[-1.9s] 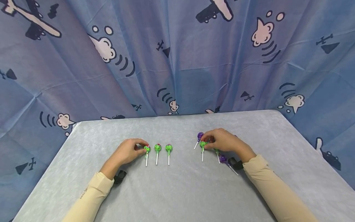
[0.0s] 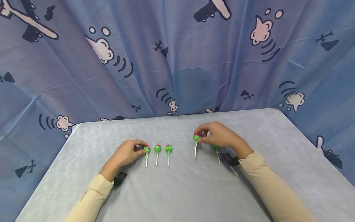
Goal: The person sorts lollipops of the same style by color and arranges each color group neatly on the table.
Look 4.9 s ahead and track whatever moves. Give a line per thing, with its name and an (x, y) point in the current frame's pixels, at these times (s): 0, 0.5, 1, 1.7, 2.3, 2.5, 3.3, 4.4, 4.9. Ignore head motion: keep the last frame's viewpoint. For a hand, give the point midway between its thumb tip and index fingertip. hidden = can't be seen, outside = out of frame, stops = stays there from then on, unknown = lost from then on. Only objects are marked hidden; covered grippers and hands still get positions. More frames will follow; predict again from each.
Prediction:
green lollipop: (196, 143) (185, 142) (181, 146) (179, 151) stops
right hand: (202, 139) (191, 138) (186, 142) (185, 146) (185, 148) (185, 148) (185, 148) (209, 133) (219, 139)

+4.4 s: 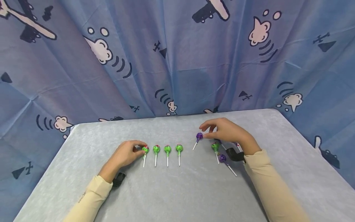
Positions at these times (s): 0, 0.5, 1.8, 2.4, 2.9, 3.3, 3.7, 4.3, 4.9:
green lollipop: (216, 151) (216, 151) (216, 151) (215, 151) (215, 151) (214, 150) (212, 149) (207, 147) (191, 148)
right hand: (208, 134) (218, 140) (220, 147) (220, 147) (220, 147) (219, 146) (218, 145) (213, 143) (197, 144)

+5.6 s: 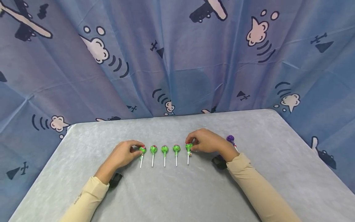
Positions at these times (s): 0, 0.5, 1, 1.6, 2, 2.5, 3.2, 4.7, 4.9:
right hand: (194, 147) (194, 148) (194, 149) (194, 149) (194, 149) (202, 140) (225, 131) (235, 138) (234, 139)

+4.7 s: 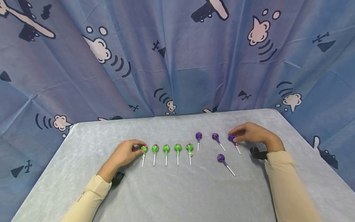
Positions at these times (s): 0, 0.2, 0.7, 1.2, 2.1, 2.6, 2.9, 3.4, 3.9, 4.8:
purple lollipop with red wrapper edge: (234, 142) (234, 142) (234, 142) (233, 140) (232, 137) (228, 136) (225, 137) (218, 138) (211, 139) (187, 138)
right hand: (236, 138) (236, 138) (236, 138) (236, 136) (235, 132) (232, 132) (229, 132) (222, 133) (215, 134) (192, 134)

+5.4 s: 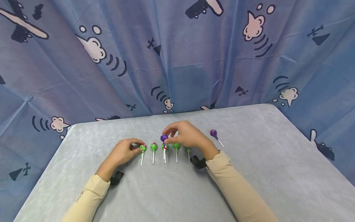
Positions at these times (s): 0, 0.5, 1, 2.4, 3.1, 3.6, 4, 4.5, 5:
purple lollipop with red wrapper edge: (165, 144) (151, 153) (145, 162) (141, 172) stops
left hand: (150, 147) (150, 147) (149, 146) (149, 146) (149, 145) (149, 157) (151, 161) (150, 164) (149, 165)
right hand: (169, 139) (157, 148) (151, 157) (148, 166) (156, 152) (185, 142) (210, 129) (216, 126) (218, 129)

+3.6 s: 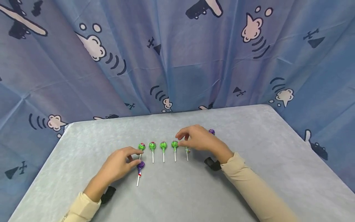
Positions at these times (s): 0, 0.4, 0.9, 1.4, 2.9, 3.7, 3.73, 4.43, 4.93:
left hand: (148, 156) (150, 160) (149, 163) stops
right hand: (183, 141) (208, 128) (214, 125) (216, 128) (218, 131) (218, 131) (218, 131) (215, 132) (214, 132)

